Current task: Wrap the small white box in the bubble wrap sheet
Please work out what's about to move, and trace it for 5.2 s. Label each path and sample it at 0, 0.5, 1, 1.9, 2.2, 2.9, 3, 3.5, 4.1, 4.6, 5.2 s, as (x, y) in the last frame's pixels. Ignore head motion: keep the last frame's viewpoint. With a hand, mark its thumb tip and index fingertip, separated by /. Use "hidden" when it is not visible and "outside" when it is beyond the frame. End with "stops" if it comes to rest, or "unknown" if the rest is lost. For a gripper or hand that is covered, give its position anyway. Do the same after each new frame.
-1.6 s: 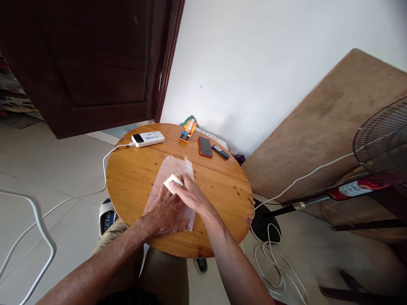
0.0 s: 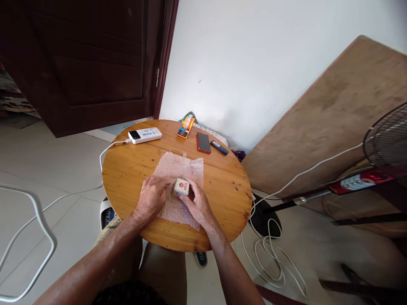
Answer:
pink bubble wrap sheet: (179, 189) (179, 189) (179, 189) (179, 189) (179, 189) (179, 189) (179, 189) (179, 187) (178, 188) (179, 182) (180, 178)
left hand: (162, 187)/(170, 185) (162, 188)/(171, 184) (163, 187)/(171, 184) (172, 192)/(184, 179) (170, 193)/(183, 180) (169, 194)/(183, 180) (169, 194)/(183, 180) (168, 194)/(183, 179) (170, 194)/(183, 179) (176, 196)/(182, 178) (169, 194)/(172, 196)
right hand: (182, 196)/(183, 179) (180, 196)/(182, 179) (182, 197)/(185, 178) (189, 199)/(188, 192) (189, 199)/(187, 193) (189, 199)/(187, 197) (191, 199)/(190, 199) (186, 221)/(182, 216) (192, 220)/(183, 209) (187, 208)/(181, 209) (191, 201)/(186, 204)

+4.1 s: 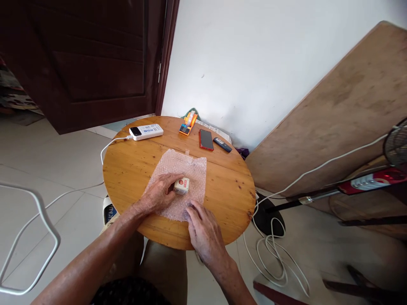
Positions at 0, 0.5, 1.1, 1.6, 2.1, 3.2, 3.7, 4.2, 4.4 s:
pink bubble wrap sheet: (179, 186) (180, 180) (181, 175) (181, 173) (181, 177) (180, 175) (180, 173) (179, 177) (179, 178)
left hand: (170, 191)/(185, 177) (177, 193)/(183, 176) (170, 191)/(172, 194) (178, 184)/(180, 187) (171, 198)/(174, 199) (173, 190)/(175, 193) (178, 180)/(177, 181) (176, 184)/(176, 186) (176, 184)/(177, 182)
right hand: (194, 218)/(184, 207) (188, 206)/(182, 207) (192, 199)/(187, 202) (190, 189)/(187, 192) (206, 184)/(196, 192) (196, 187)/(190, 173) (192, 182)/(192, 185) (191, 185)/(192, 188) (191, 184)/(194, 190)

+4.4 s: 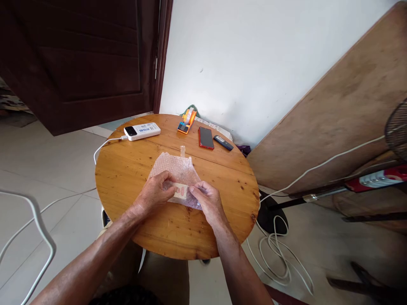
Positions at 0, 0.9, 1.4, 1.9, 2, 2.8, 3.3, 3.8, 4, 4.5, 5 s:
small white box: (181, 191) (177, 189) (175, 187) (175, 187) (175, 186) (174, 187) (174, 187) (174, 186) (175, 187) hidden hidden
left hand: (174, 187)/(175, 185) (174, 187)/(176, 183) (159, 184)/(162, 182) (154, 184)/(151, 181) (152, 185)/(147, 185) (151, 190)/(147, 193) (165, 185)/(160, 190) (167, 180)/(162, 183) (173, 180)/(167, 184) (175, 187)/(178, 196) (173, 193)/(184, 193)
right hand: (190, 186)/(193, 193) (181, 195)/(176, 191) (179, 194)/(172, 186) (184, 199)/(169, 188) (182, 199)/(170, 188) (179, 197)/(169, 188) (179, 197)/(170, 187) (179, 198)/(169, 190) (178, 196)/(170, 188) (188, 199)/(178, 196) (192, 194)/(181, 191)

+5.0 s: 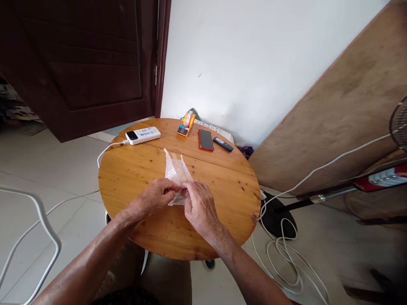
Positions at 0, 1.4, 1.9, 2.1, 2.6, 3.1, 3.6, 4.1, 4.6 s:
pink bubble wrap sheet: (177, 178) (188, 185) (188, 185) (189, 185) (188, 185) (184, 182) (181, 179) (182, 181) (182, 183)
left hand: (171, 193)/(183, 194) (173, 196)/(182, 197) (173, 196)/(183, 196) (174, 196)/(183, 197) (177, 197)/(183, 200) (178, 196)/(186, 192) (175, 194)/(180, 187) (178, 192)/(178, 189) (178, 193)/(184, 179)
right hand: (190, 195)/(180, 192) (198, 197)/(195, 189) (192, 196)/(198, 203) (193, 196)/(198, 201) (189, 186)/(194, 183) (188, 191)/(190, 178) (185, 200)/(184, 173) (194, 189)/(191, 178) (190, 183)/(179, 183)

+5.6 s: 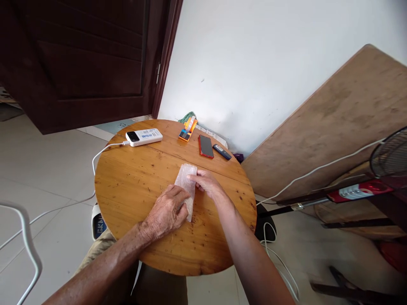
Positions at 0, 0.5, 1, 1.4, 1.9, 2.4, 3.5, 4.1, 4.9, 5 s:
small white box: hidden hidden hidden hidden (185, 209) (185, 203) stops
pink bubble wrap sheet: (186, 189) (188, 187) (187, 203) (182, 214) (186, 202) stops
left hand: (183, 204)/(193, 199) (182, 203)/(190, 198) (181, 202)/(182, 183) (174, 213)/(185, 198) (182, 199)/(180, 199) (185, 190)/(181, 199) (187, 200)/(186, 190) (187, 199)/(189, 188) (185, 194)/(185, 182) (185, 193)/(185, 182)
right hand: (187, 177)/(190, 178) (189, 176)/(192, 175) (190, 204)/(191, 208) (187, 221)/(183, 217) (189, 201)/(189, 200) (183, 209)/(186, 188) (189, 200)/(192, 185) (195, 192)/(196, 181) (192, 185)/(192, 173) (192, 186)/(191, 174)

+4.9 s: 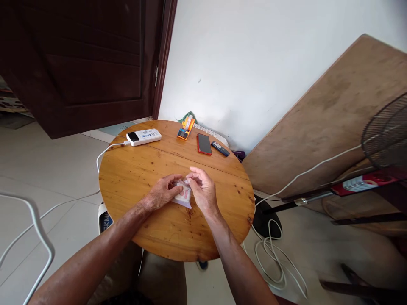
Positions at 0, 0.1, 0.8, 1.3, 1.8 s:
right hand: (189, 179)/(188, 168) (188, 180)/(187, 169) (188, 188)/(184, 179) (188, 191)/(179, 186) (188, 193)/(178, 189)

